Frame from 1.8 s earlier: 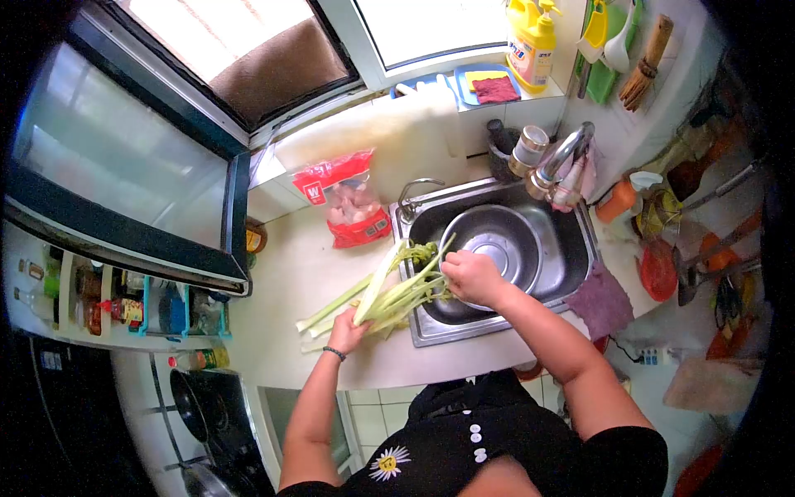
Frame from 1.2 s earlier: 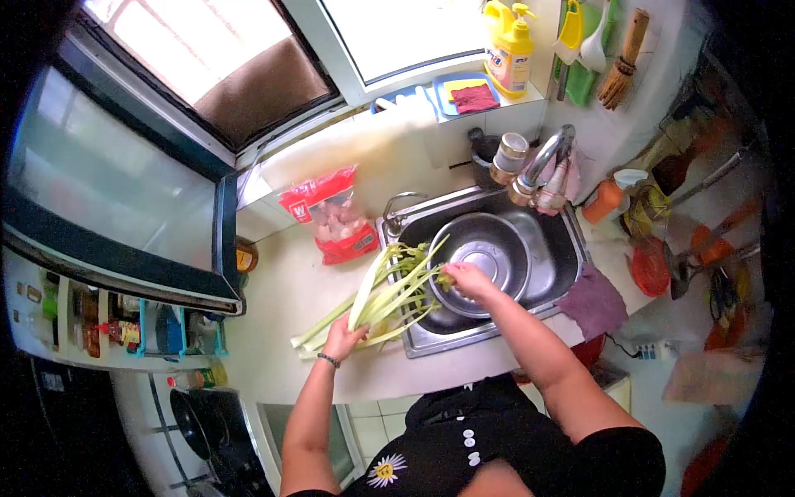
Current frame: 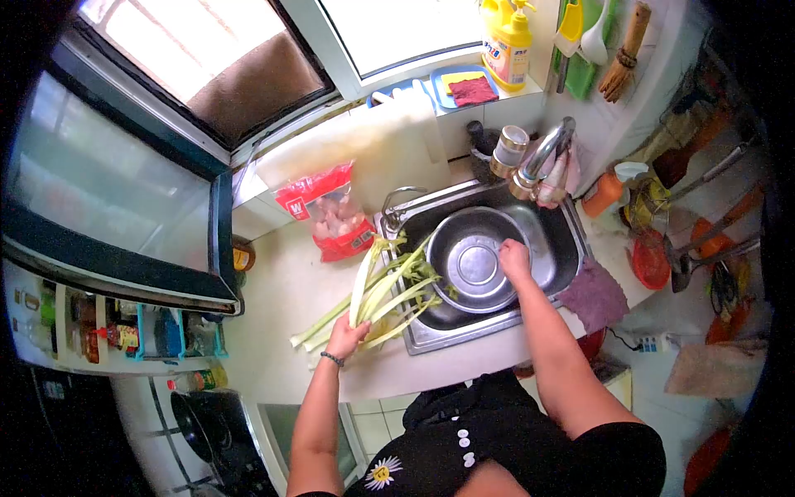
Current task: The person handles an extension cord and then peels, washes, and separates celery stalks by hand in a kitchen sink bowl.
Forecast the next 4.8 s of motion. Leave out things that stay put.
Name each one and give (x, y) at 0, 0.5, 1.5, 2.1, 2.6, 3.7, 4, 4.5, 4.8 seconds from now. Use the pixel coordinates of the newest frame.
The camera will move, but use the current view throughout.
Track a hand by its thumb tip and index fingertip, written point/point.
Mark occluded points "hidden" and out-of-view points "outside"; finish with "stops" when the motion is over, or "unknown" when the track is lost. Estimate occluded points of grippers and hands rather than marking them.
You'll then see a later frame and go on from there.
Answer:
celery bunch: (378, 296) (377, 294) (377, 295) (386, 287) (403, 277) (370, 288) (361, 279) (351, 283) (350, 291)
left hand: (370, 323)/(367, 321) (367, 324)/(366, 323) (380, 326)/(375, 319) (387, 323)/(385, 314) (404, 311)/(398, 298) (378, 319)/(375, 311) (377, 311)/(374, 299) (370, 312)/(365, 301) (366, 331)/(359, 319)
right hand: (500, 249)/(496, 247) (459, 284)/(454, 273) (435, 308)/(429, 299) (419, 309)/(418, 300) (434, 288)/(433, 283) (455, 260)/(454, 264) (391, 323)/(388, 312) (391, 334)/(390, 329) (399, 322)/(398, 320)

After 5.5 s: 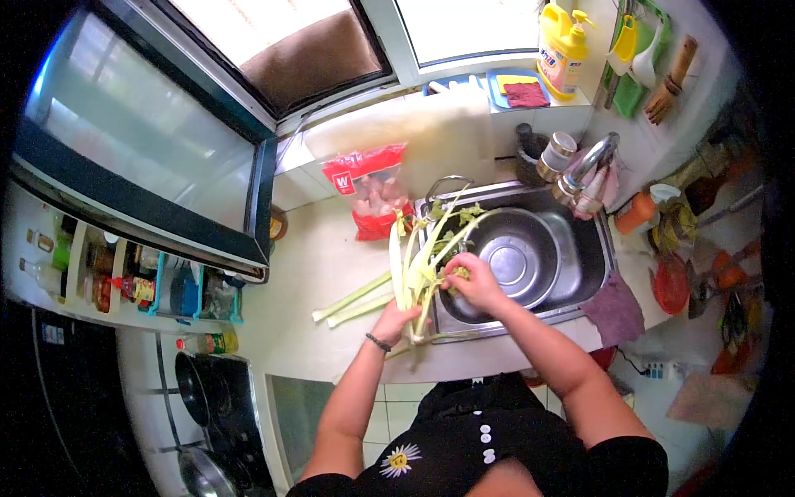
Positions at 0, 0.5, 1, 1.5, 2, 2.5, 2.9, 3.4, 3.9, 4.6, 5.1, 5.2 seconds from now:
celery bunch: (414, 276) (442, 267) (463, 262) (471, 263) (470, 258) (470, 253) (467, 254) (460, 257) (466, 256) (458, 265) stops
handful of celery leaves: (458, 273) (518, 223) (532, 258) (503, 268) (501, 267) (504, 255) (500, 258) (502, 258) (503, 258) (514, 257) (492, 273) (496, 271)
left hand: (424, 309)/(425, 295) (438, 306)/(446, 293) (452, 298)/(462, 286) (458, 296)/(471, 290) (456, 293)/(470, 287) (450, 287)/(464, 288) (449, 290)/(464, 287) (439, 293)/(454, 290) (446, 294)/(463, 288) (438, 302)/(453, 296) (455, 299)/(464, 294) (454, 295)/(465, 294)
right hand: (448, 279)/(446, 272) (502, 231)/(501, 230) (518, 250)/(520, 251) (495, 278)/(496, 264) (495, 269)/(493, 260) (494, 261)/(487, 255) (490, 261)/(484, 257) (511, 253)/(507, 251) (487, 258)/(486, 262) (510, 252)/(508, 252) (481, 276)/(483, 272) (482, 272)/(485, 268)

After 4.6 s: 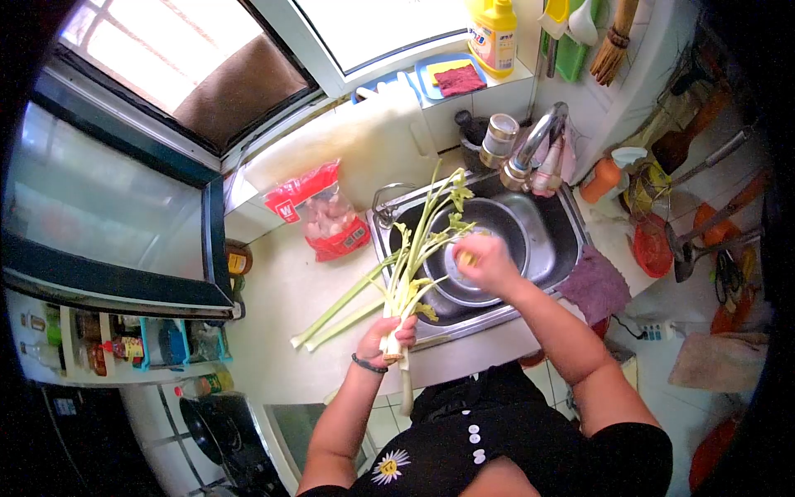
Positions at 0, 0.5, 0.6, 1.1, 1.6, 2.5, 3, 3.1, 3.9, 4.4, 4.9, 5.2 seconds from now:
celery bunch: (409, 278) (413, 276) (413, 276) (400, 270) (403, 274) (408, 288) (404, 286) (402, 288) (403, 294) (407, 294) (414, 299) (409, 304)
handful of celery leaves: (467, 258) (444, 280) (449, 277) (469, 266) (486, 257) (473, 231) (474, 225) (472, 227) (480, 226) (485, 225) (503, 244) (498, 240)
left hand: (394, 320)/(410, 309) (410, 314)/(421, 306) (408, 310)/(421, 306) (384, 305)/(405, 293) (389, 318)/(407, 312) (393, 335)/(410, 320) (385, 338)/(409, 319) (384, 339)/(408, 319) (380, 344)/(406, 327) (392, 351)/(407, 336) (396, 352)/(414, 339) (396, 356)/(408, 347)
right hand: (462, 255)/(460, 254) (433, 286)/(435, 281) (434, 281)/(437, 276) (445, 277)/(438, 282) (483, 237)/(482, 247) (481, 234)/(483, 236) (479, 234)/(476, 229) (477, 236)/(476, 230) (463, 251)/(455, 240) (486, 220)/(482, 222) (453, 263)/(455, 262) (500, 220)/(495, 223)

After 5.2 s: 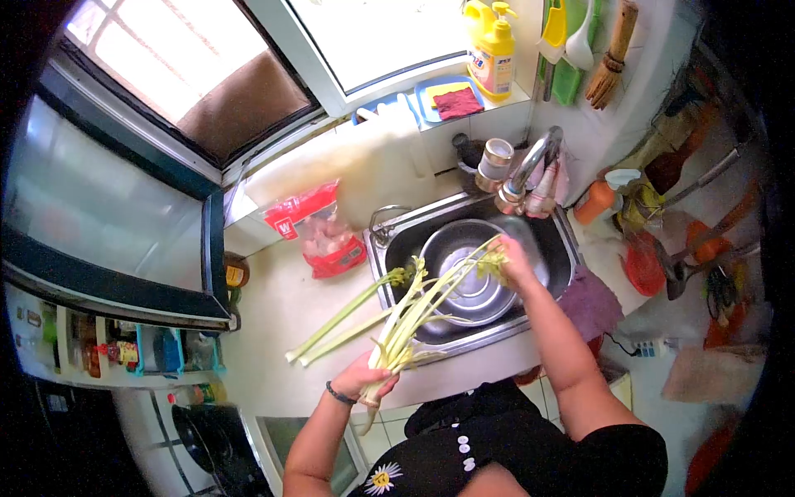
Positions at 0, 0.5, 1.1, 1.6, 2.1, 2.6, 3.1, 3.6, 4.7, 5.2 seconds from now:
celery bunch: (404, 323) (417, 332) (399, 320) (394, 320) (391, 329) (451, 295) (460, 296) stops
leafy celery stalk: (343, 312) (343, 312) (343, 312) (343, 312) (343, 312) (343, 312) (344, 311) (385, 302) (385, 314) (404, 301)
pale celery stalk: (353, 331) (353, 331) (353, 331) (353, 331) (353, 331) (353, 331) (353, 331) (369, 339) hidden (340, 336)
handful of celery leaves: (492, 261) (494, 262) (497, 263) (489, 297) (523, 270) (521, 298) (513, 305) (434, 297) (455, 291) (525, 279)
left hand: (390, 372)/(401, 364) (411, 371)/(414, 361) (385, 376)/(390, 366) (384, 370)/(390, 359) (375, 366)/(389, 354) (441, 331)/(433, 297) (354, 301)/(347, 294) (381, 315)/(377, 310) (387, 321)/(384, 324) (401, 306)/(398, 311)
right hand: (494, 241)/(489, 245) (452, 294)/(451, 289) (500, 225)/(495, 238) (475, 278)/(466, 283) (524, 239)/(518, 254) (514, 275)/(510, 277) (505, 279)/(504, 284) (418, 272)/(413, 258) (461, 281)/(461, 273) (533, 255)/(526, 265)

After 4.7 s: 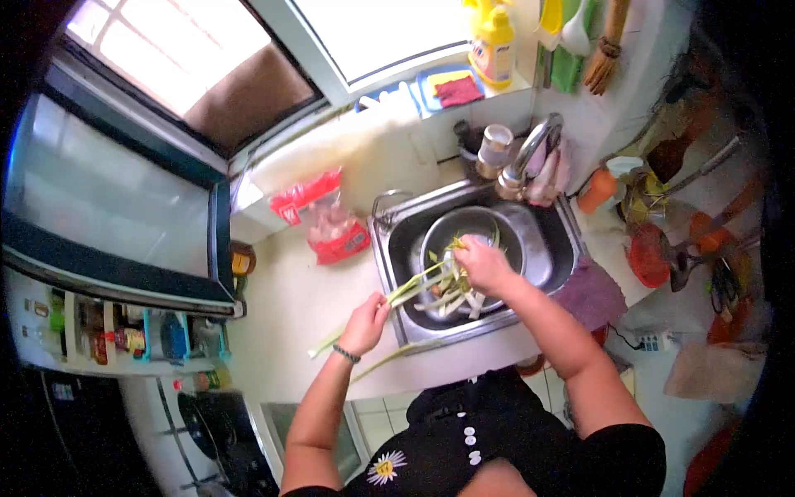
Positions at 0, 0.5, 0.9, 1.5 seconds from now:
leafy celery stalk: (388, 299) (407, 288) (464, 301) (464, 301)
pale celery stalk: hidden (337, 317) (337, 317) (319, 317)
handful of celery leaves: (455, 276) (527, 267) (508, 304) (456, 299)
left hand: (387, 305)/(384, 308) (402, 291)/(399, 296) (419, 262)/(418, 260) (344, 334)/(340, 324)
right hand: (461, 266)/(461, 259) (536, 243)/(529, 253) (500, 280)/(503, 281) (437, 282)/(439, 280)

